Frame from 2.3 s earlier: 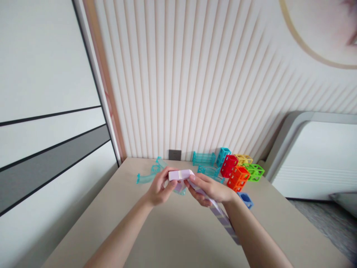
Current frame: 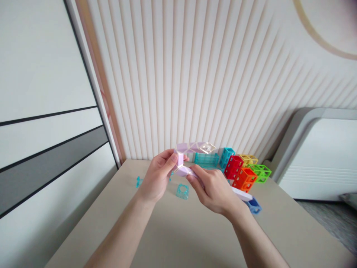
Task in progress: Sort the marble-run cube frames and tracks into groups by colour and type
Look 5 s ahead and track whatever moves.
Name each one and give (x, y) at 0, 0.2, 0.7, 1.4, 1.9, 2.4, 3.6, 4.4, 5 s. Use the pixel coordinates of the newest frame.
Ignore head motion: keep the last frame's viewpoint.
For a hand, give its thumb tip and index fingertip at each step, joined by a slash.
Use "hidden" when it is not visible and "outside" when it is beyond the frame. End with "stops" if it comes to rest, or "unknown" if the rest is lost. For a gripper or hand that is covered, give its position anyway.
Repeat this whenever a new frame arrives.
purple and white snake puzzle: (192, 173) (191, 173) (200, 183) (194, 173) (194, 175) (199, 179) (199, 185) (199, 178) (245, 195)
left hand: (179, 153)/(183, 155) (176, 153)/(182, 153) (175, 156)/(179, 149) (181, 155)/(182, 149) (179, 154)/(184, 156) (178, 155)/(188, 153) (179, 152)/(177, 160) (169, 156)/(181, 152) (180, 153)/(177, 155)
right hand: (187, 176)/(192, 181) (187, 176)/(193, 185) (193, 168)/(189, 182) (184, 176)/(185, 171) (191, 178)/(185, 173) (197, 175)/(193, 190) (190, 186)/(183, 177) (195, 182)/(200, 192) (191, 185)/(193, 182)

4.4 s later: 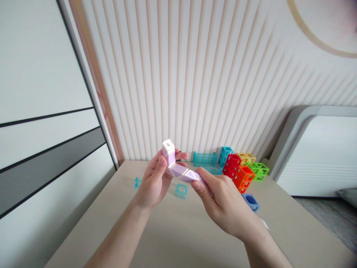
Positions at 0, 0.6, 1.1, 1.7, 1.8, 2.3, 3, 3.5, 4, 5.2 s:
purple and white snake puzzle: (195, 177) (241, 193) (237, 191) (250, 208) (250, 210) (206, 185) (244, 256) (246, 242) (241, 239) (241, 239)
small teal square ring piece: (181, 191) (181, 191) (181, 191) (181, 191) (181, 191) (181, 191) (181, 191) (181, 191) (181, 191) (185, 198)
left hand: (164, 155)/(177, 152) (176, 153)/(174, 155) (165, 147)/(159, 154) (182, 159)/(180, 160) (184, 159)/(181, 160) (180, 163)/(185, 171) (172, 261)/(171, 245) (177, 249)/(184, 235) (162, 178)/(162, 168) (153, 180)/(157, 173)
right hand: (191, 181)/(196, 191) (188, 184)/(189, 181) (184, 184)/(180, 168) (193, 176)/(193, 166) (194, 176)/(194, 169) (209, 185)/(202, 188) (209, 254)/(204, 254) (219, 243)/(209, 242) (186, 208)/(180, 197) (187, 204)/(184, 203)

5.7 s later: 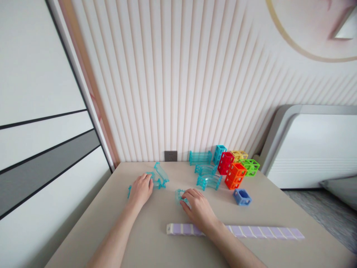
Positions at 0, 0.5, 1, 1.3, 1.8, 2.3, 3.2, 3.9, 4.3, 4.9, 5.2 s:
small teal square ring piece: (181, 196) (180, 195) (182, 191) (188, 184) (182, 190) (180, 192) (183, 190) (181, 189) (181, 191) (181, 191) (178, 189)
small teal square connector piece: (150, 176) (148, 176) (159, 173) (174, 183) (177, 191) (176, 193) (179, 191) (179, 190) (179, 192) (179, 192) (177, 190)
left hand: (150, 179)/(153, 177) (149, 179)/(150, 179) (158, 181)/(161, 177) (170, 192)/(175, 187) (174, 197)/(176, 181) (172, 199)/(177, 182) (178, 199)/(177, 181) (177, 198)/(175, 180) (178, 199)/(177, 181) (178, 199)/(179, 184) (177, 196)/(176, 182)
right hand: (183, 201)/(181, 200) (182, 201)/(180, 200) (184, 196)/(182, 194) (189, 191)/(186, 187) (185, 195)/(179, 190) (182, 198)/(178, 183) (182, 194)/(183, 179) stops

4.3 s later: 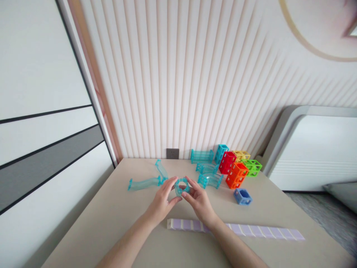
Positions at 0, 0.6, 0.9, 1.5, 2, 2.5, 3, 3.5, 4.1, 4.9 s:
small teal square ring piece: (182, 188) (182, 188) (180, 186) (182, 185) (181, 187) (178, 162) (183, 162) (184, 161) stops
small teal square connector piece: (181, 188) (181, 189) (179, 187) (181, 186) (180, 188) (178, 164) (183, 163) (184, 163) stops
left hand: (179, 196)/(178, 178) (179, 195)/(180, 181) (178, 193)/(177, 179) (177, 192)/(180, 181) (179, 194)/(178, 187) (177, 169)/(178, 164) (181, 166)/(182, 162) unknown
right hand: (183, 193)/(183, 176) (182, 193)/(184, 177) (183, 192)/(183, 177) (184, 190)/(184, 178) (182, 193)/(184, 180) (190, 191)/(189, 178) (185, 202)/(183, 185) (186, 202)/(181, 186) (185, 204)/(178, 190) (179, 226)/(177, 214)

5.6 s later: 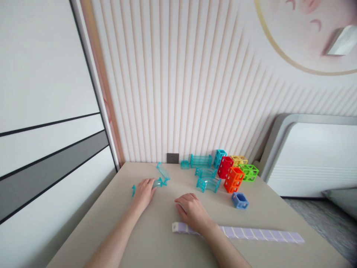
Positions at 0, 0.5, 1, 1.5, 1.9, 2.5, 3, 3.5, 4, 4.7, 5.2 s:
wavy teal half-tube track: (147, 186) (155, 192) (165, 197) (162, 194) (159, 194) (168, 193) (168, 195) (167, 196) (168, 196) (172, 192) (173, 186)
wavy teal half-tube track: (163, 172) (164, 179) (178, 186) (181, 187) (182, 185) (183, 180) (175, 184) (167, 187) (168, 190) (174, 182) (174, 179)
left hand: (153, 187)/(157, 181) (158, 194)/(162, 188) (170, 201)/(175, 194) (165, 197)/(171, 190) (164, 197)/(168, 189) (171, 192)/(174, 184) (161, 191)/(163, 178) (155, 190)/(157, 181) (153, 198)/(158, 185) (159, 184)/(161, 175) (158, 181)/(160, 175)
right hand: (179, 204)/(174, 203) (185, 197)/(180, 186) (182, 195)/(178, 192) (178, 203)/(180, 196) (184, 198)/(181, 192) (196, 184)/(192, 185) (192, 181)/(187, 182) (179, 193)/(180, 182) (179, 197)/(180, 187) (186, 185)/(186, 184) (186, 184)/(184, 182)

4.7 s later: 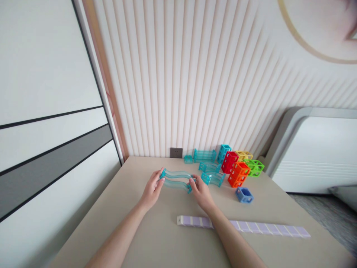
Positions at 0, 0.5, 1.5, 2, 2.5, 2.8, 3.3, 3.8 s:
wavy teal half-tube track: (176, 185) (177, 180) (180, 177) (180, 182) (179, 182) (178, 181) (180, 178) (185, 177)
wavy teal half-tube track: (178, 176) (178, 173) (180, 170) (179, 175) (179, 176) (178, 174) (180, 170) (184, 170)
left hand: (163, 178)/(165, 169) (163, 175)/(164, 168) (163, 177)/(164, 169) (163, 179)/(167, 179) (162, 179)/(165, 178) (161, 175)/(163, 174) (161, 175)/(165, 168) (169, 177)/(168, 170)
right hand: (190, 178)/(189, 177) (190, 177)/(188, 175) (198, 175)/(194, 168) (198, 176)/(193, 168) (198, 177)/(193, 170) (196, 179)/(192, 170) (196, 176)/(194, 170) (204, 176)/(200, 169)

